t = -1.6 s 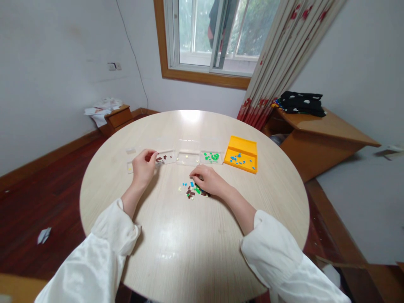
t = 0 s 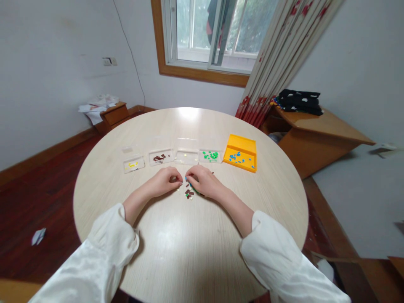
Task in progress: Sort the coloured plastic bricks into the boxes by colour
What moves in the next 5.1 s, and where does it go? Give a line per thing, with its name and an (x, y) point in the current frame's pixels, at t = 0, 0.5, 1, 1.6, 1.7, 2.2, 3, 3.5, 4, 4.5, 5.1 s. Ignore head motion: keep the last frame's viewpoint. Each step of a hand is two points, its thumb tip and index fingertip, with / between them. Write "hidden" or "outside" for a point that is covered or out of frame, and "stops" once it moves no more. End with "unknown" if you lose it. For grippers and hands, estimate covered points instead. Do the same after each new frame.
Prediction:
blue rectangular plastic brick: (191, 184) (191, 184) (191, 184) (191, 184) (191, 184) (191, 184) (191, 184) (191, 184) (192, 173) (195, 171) hidden
left hand: (181, 183)/(182, 185) (178, 174)/(181, 175) (178, 170)/(177, 174) (193, 168)/(189, 164) (194, 168)/(190, 164) (192, 166)/(190, 166) (187, 175)/(188, 177) (190, 184)/(193, 185) (191, 174)/(189, 177) (191, 171)/(189, 177) (183, 164)/(176, 176)
right hand: (188, 178)/(186, 180) (225, 153)/(222, 153) (242, 151)/(237, 152) (195, 168)/(189, 166) (193, 169)/(189, 168) (201, 164)/(199, 167) (245, 153)/(241, 153) (236, 151)/(231, 152) (196, 171)/(191, 170) (196, 171)/(194, 172) (246, 151)/(244, 152)

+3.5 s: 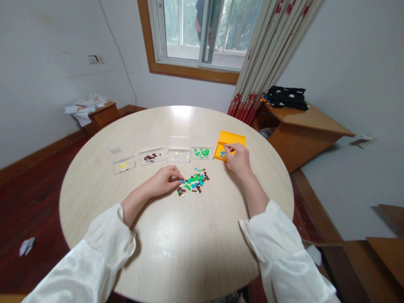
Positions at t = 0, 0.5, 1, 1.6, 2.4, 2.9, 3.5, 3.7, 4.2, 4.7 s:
blue rectangular plastic brick: (182, 181) (183, 171) (185, 168) hidden hidden hidden hidden hidden hidden hidden
left hand: (182, 182)/(185, 183) (182, 172)/(181, 174) (182, 169)/(181, 174) (173, 162)/(167, 174) (185, 180)/(185, 182) (191, 189)/(194, 186) (194, 187)/(198, 188) (193, 185)/(197, 188) (195, 184)/(197, 188) (193, 177)/(195, 181)
right hand: (226, 147)/(222, 148) (187, 169)/(182, 167) (187, 169)/(184, 169) (236, 147)/(234, 148) (196, 168)/(196, 170) (198, 166)/(196, 168) (202, 161)/(199, 163) (201, 161)/(196, 158) (213, 150)/(210, 151) (240, 144)/(239, 148)

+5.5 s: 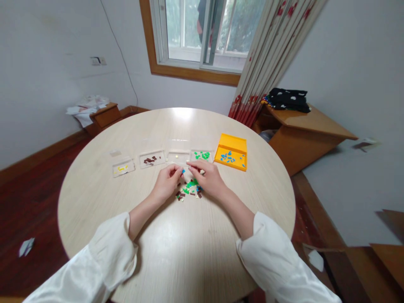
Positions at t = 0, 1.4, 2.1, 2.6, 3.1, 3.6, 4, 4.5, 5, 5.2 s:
left hand: (185, 168)/(182, 175) (192, 187)/(200, 184) (195, 188)/(197, 190) (190, 182)/(190, 187) (184, 178)/(187, 179) (183, 180)/(185, 183) (182, 179)/(186, 181) (183, 182)/(185, 184) (184, 178)/(186, 180) (186, 174)/(186, 175)
right hand: (190, 168)/(183, 167) (241, 149)/(242, 143) (214, 156)/(210, 155) (199, 191)/(196, 188) (199, 180)/(199, 182) (226, 151)/(223, 154) (238, 151)/(234, 154) (196, 183)/(196, 183) (200, 181)/(195, 182) (200, 181)/(195, 182)

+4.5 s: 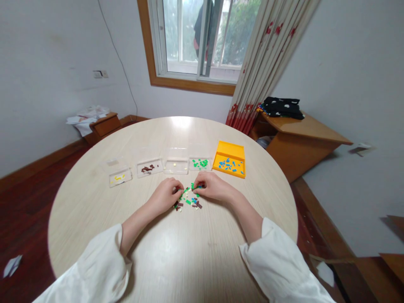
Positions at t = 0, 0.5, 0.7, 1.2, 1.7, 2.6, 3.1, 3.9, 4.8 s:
left hand: (182, 191)/(184, 193) (182, 187)/(185, 188) (184, 183)/(184, 183) (184, 182)/(183, 179) (181, 180)/(180, 175) (176, 178)/(176, 174) (180, 178)/(177, 176) (181, 175)/(176, 178) (176, 181)/(180, 183)
right hand: (195, 191)/(194, 191) (198, 189)/(193, 190) (199, 190)/(194, 190) (196, 188)/(193, 190) (196, 176)/(192, 177) (210, 161)/(206, 155) (185, 178)/(179, 175) (194, 173)/(189, 172) (192, 187)/(187, 187)

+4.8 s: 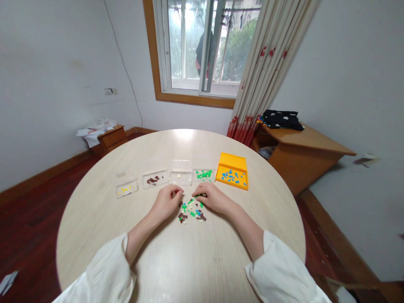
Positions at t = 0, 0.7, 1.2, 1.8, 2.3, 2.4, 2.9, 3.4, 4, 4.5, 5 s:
small green plastic brick: hidden hidden (186, 194) (184, 193) (185, 193) (183, 194) (180, 191) (177, 188) hidden hidden hidden
left hand: (180, 192)/(184, 195) (184, 190)/(185, 192) (186, 195)/(192, 190) (188, 196)/(191, 188) (185, 195)/(189, 191) (184, 193)/(188, 191) (183, 191)/(184, 188) (181, 181)/(175, 192) (189, 191)/(186, 199) (181, 193)/(187, 189) (183, 191)/(185, 187)
right hand: (196, 198)/(191, 199) (195, 193)/(192, 194) (189, 194)/(183, 194) (188, 195)/(185, 195) (196, 186)/(193, 188) (202, 180)/(199, 181) (214, 170)/(214, 159) (211, 173)/(209, 162) (186, 194)/(185, 195) (201, 182)/(202, 189) (209, 172)/(208, 174)

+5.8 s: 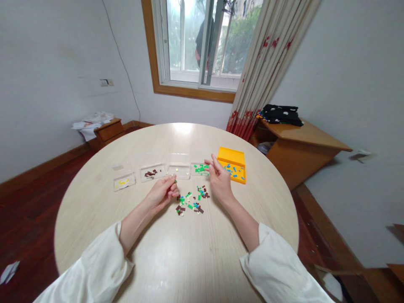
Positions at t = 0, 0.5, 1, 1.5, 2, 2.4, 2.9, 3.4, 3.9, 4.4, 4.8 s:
small brown plastic brick: hidden hidden hidden hidden hidden (172, 175) (157, 169) hidden hidden hidden hidden
left hand: (179, 174)/(172, 184) (184, 183)/(184, 176) (184, 182)/(186, 177) (166, 173)/(158, 185) (178, 195)/(182, 195) (172, 174)/(170, 176) (151, 169)/(150, 166) (143, 168)/(142, 167) (167, 176)/(157, 186) (174, 197)/(174, 200) (177, 200)/(180, 200)
right hand: (209, 165)/(208, 154) (191, 181)/(185, 174) (187, 183)/(186, 186) (206, 167)/(203, 164) (210, 165)/(212, 153) (208, 165)/(210, 154) (200, 172)/(195, 169) (191, 194)/(187, 196) (194, 178)/(192, 181) (202, 167)/(201, 170) (202, 167)/(202, 170)

